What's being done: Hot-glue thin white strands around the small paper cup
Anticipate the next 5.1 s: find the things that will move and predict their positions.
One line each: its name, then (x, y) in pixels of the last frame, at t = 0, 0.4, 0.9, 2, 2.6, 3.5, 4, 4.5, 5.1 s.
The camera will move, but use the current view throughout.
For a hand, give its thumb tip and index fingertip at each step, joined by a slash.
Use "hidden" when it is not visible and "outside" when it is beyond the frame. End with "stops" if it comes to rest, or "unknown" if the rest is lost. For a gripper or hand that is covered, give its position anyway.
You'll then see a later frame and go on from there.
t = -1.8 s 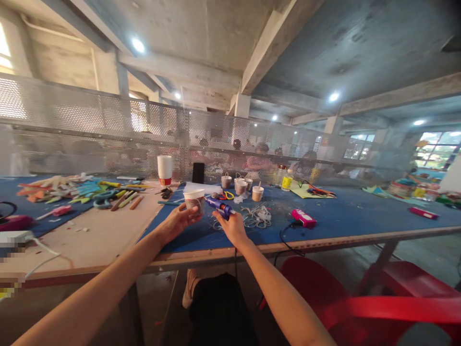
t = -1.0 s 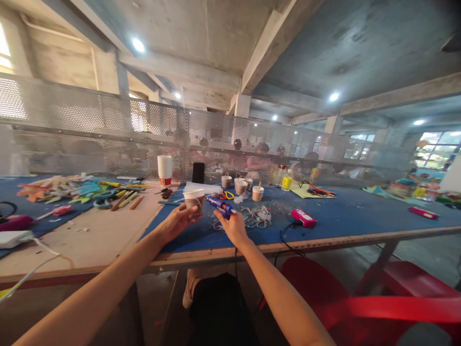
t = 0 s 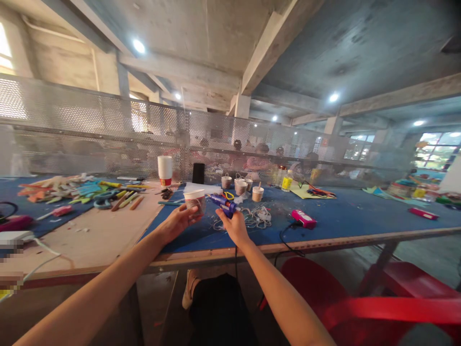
blue hot glue gun: (224, 204) (237, 198) (242, 204) (243, 213) stops
thin white string: (215, 224) (215, 224) (215, 224) (210, 213) (210, 215) stops
right hand: (218, 210)/(218, 213) (234, 203)/(232, 206) (240, 208)/(246, 217) (203, 209)/(205, 208) (206, 203)/(208, 206) (210, 201)/(212, 205) stops

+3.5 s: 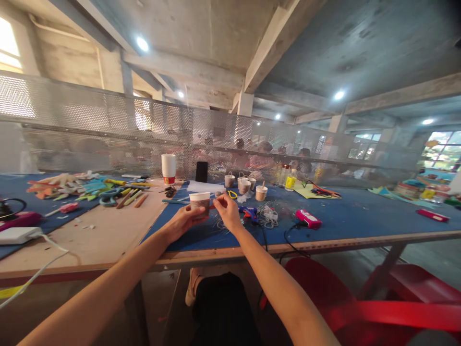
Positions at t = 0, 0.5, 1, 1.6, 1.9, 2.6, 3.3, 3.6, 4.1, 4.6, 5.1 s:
thin white string: (218, 214) (218, 214) (218, 214) (218, 214) (219, 214) (218, 214) (217, 214) (216, 214) (217, 214) (214, 215) (220, 225)
right hand: (215, 200)/(216, 204) (215, 200)/(217, 205) (215, 202)/(217, 205) (215, 202)/(217, 206) (214, 202)/(217, 206) (214, 201)/(216, 204) (212, 203)/(214, 206) (212, 205)/(214, 207) (211, 204)/(214, 206) (210, 205)/(211, 207) (245, 209)/(245, 209)

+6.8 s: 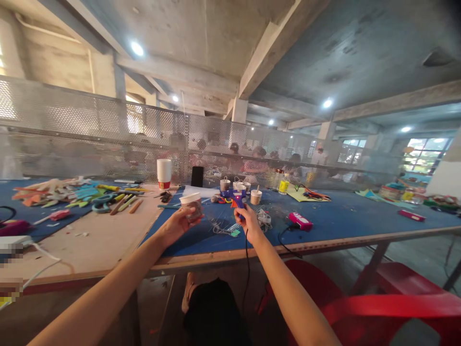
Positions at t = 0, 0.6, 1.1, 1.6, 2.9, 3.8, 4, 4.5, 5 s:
blue hot glue gun: (238, 199) (227, 195) (219, 207) stops
right hand: (236, 209)/(237, 209) (223, 203)/(223, 205) (213, 214)/(212, 214) (211, 217)/(211, 218) (211, 218)/(212, 219) (213, 216)/(214, 216) stops

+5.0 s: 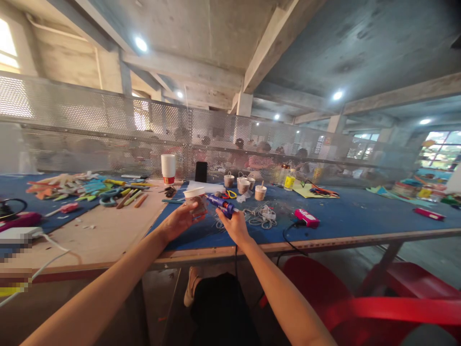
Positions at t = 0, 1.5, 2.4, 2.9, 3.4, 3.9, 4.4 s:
blue hot glue gun: (223, 206) (242, 208) (243, 213) stops
thin white string: (218, 224) (218, 224) (214, 214) stops
left hand: (198, 205)/(203, 198) (199, 206)/(203, 200) (201, 208)/(207, 201) (205, 209)/(209, 204) stops
right hand: (218, 211)/(219, 209) (243, 211)/(249, 215) (209, 203)/(210, 204) stops

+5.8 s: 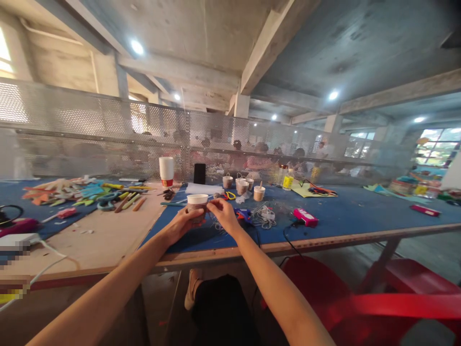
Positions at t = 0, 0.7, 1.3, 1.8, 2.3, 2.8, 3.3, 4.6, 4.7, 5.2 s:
blue hot glue gun: (243, 214) (243, 214) (243, 214) (243, 208) (233, 197) (225, 207) (223, 208) stops
thin white string: (213, 216) (205, 215) (216, 227) stops
left hand: (204, 211)/(206, 206) (197, 208)/(201, 203) stops
right hand: (208, 205)/(209, 205) (203, 215)/(200, 212) (239, 211)/(242, 210) (244, 211)/(249, 217) (233, 207)/(233, 209) (221, 214)/(220, 218) (217, 216)/(218, 217) (217, 216)/(219, 214) stops

